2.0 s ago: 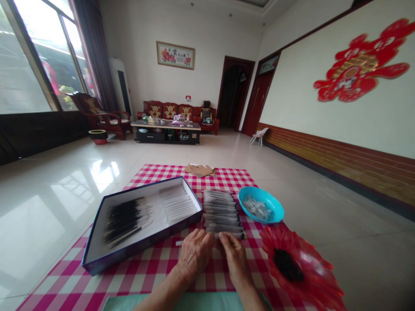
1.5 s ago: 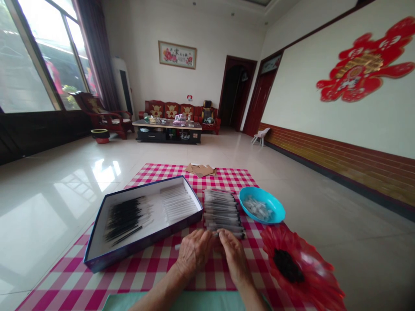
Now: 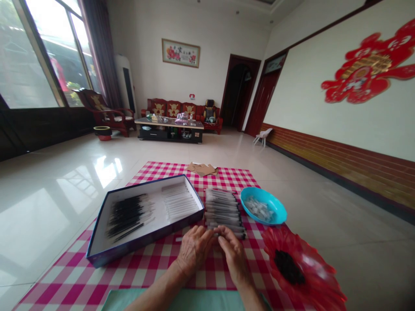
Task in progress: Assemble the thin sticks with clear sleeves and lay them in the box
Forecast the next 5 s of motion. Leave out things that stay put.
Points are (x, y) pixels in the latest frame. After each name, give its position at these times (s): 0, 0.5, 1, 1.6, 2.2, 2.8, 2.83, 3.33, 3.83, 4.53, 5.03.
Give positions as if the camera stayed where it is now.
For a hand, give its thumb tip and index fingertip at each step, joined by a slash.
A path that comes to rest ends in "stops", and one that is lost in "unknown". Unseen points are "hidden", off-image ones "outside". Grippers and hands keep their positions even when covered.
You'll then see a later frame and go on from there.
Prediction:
translucent pen-like sleeve: (204, 236) (203, 237) (202, 237) (203, 236) (201, 239) (197, 240) (196, 240) (200, 239) (202, 239) (192, 243) (174, 226)
left hand: (213, 237)/(213, 237) (212, 237)/(211, 241) (212, 237)/(211, 242) (212, 238)/(211, 243) (211, 238)/(210, 243) (211, 238)/(211, 242) (211, 238)/(211, 241) (213, 241)/(214, 242) (215, 242)/(219, 236) (217, 243)/(218, 246) (191, 224)/(189, 229)
right hand: (221, 235)/(217, 230) (221, 235)/(218, 230) (220, 235)/(218, 229) (221, 233)/(218, 228) (225, 233)/(224, 229) (259, 234)/(256, 229) (267, 236)/(263, 231) (233, 237)/(227, 232) (232, 233)/(228, 234) (244, 233)/(240, 233) (242, 232)/(239, 227)

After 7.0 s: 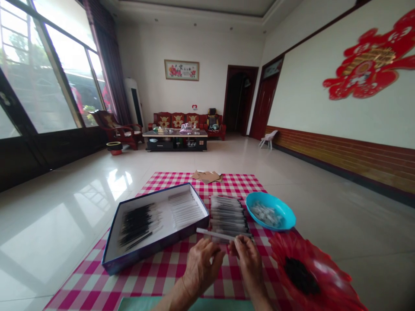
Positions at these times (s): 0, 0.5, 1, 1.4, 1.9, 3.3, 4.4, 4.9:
translucent pen-like sleeve: (215, 234) (212, 235) (226, 245) (226, 246) (227, 247) (223, 247) (225, 248) (227, 251)
left hand: (220, 249)/(221, 254) (211, 227)/(214, 221) (221, 249)/(226, 244) (227, 249)/(227, 254) (230, 248)/(227, 255) (222, 249)/(225, 250) (228, 249)/(225, 255) (226, 250)/(223, 260)
right hand: (236, 240)/(235, 241) (222, 252)/(222, 254) (231, 240)/(230, 244) (236, 237)/(231, 242) (237, 237)/(231, 234) (233, 238)/(229, 238) (236, 238)/(231, 237) (247, 233)/(242, 230)

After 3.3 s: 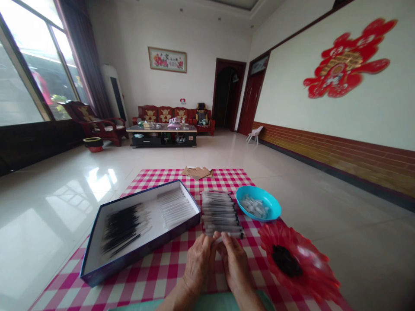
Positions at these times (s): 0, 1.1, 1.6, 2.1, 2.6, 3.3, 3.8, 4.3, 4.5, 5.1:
translucent pen-like sleeve: (215, 243) (218, 244) (219, 246) (214, 245) (214, 245) (172, 198) hidden hidden hidden hidden
translucent pen-like sleeve: hidden hidden hidden hidden hidden (222, 236) (222, 236) (221, 239) (218, 238) (214, 228)
left hand: (215, 245)/(218, 246) (220, 245)/(218, 250) (218, 246)/(216, 256) (215, 243)/(211, 250) (214, 244)/(215, 246) (175, 196)/(177, 196) (192, 203)/(194, 201) (207, 241)/(210, 237) (210, 244)/(213, 232) (201, 236)/(205, 233)
right hand: (225, 234)/(221, 234) (228, 233)/(223, 232) (238, 227)/(234, 224) (249, 197)/(248, 199) (227, 236)/(226, 229) (220, 247)/(218, 241) (229, 245)/(222, 233) (229, 243)/(222, 237) (227, 244)/(220, 238) (225, 252)/(228, 263)

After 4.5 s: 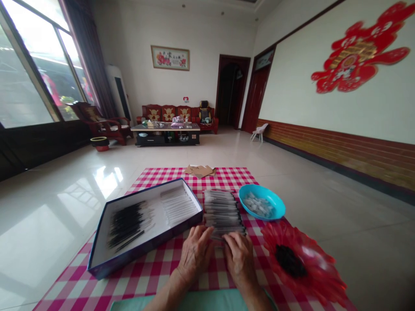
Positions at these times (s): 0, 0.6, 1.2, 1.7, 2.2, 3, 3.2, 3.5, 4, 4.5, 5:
translucent pen-like sleeve: (220, 237) (216, 226) (222, 237) (212, 245) (206, 250) (205, 248) stops
left hand: (212, 242)/(215, 230) (203, 234)/(207, 231) (208, 238)/(213, 234) (215, 245)/(218, 245) (217, 246)/(217, 251) (214, 246)/(213, 249) (215, 246)/(215, 249) (216, 246)/(217, 247) (216, 246)/(217, 247) (215, 246)/(216, 248) (213, 243)/(214, 247)
right hand: (229, 243)/(222, 236) (227, 251)/(230, 262) (242, 235)/(239, 232) (229, 239)/(227, 242) (227, 240)/(224, 244) (226, 240)/(223, 244) (225, 243)/(223, 242) (225, 242)/(222, 240) (224, 244)/(221, 238) (225, 243)/(221, 241) (229, 242)/(226, 240)

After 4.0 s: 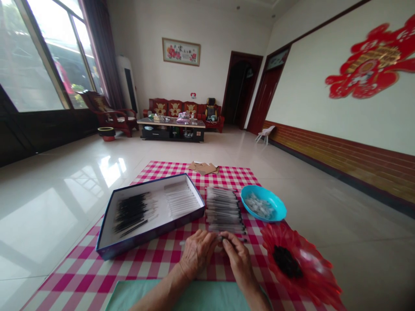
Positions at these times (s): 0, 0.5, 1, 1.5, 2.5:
right hand: (224, 239)/(222, 233) (225, 239)/(221, 237) (229, 238)/(226, 236) (262, 232)/(260, 227) (231, 241)/(229, 242)

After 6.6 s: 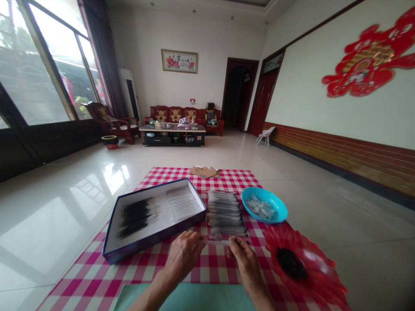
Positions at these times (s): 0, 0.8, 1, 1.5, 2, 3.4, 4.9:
translucent pen-like sleeve: (210, 242) (218, 246) (221, 248) (224, 247) (220, 244) (221, 246) (224, 244)
left hand: (203, 242)/(202, 244) (221, 246)/(221, 254) (225, 246)/(222, 258) (226, 248)/(226, 258) (220, 246)/(223, 250) (224, 246)/(227, 252) (226, 247)/(227, 250)

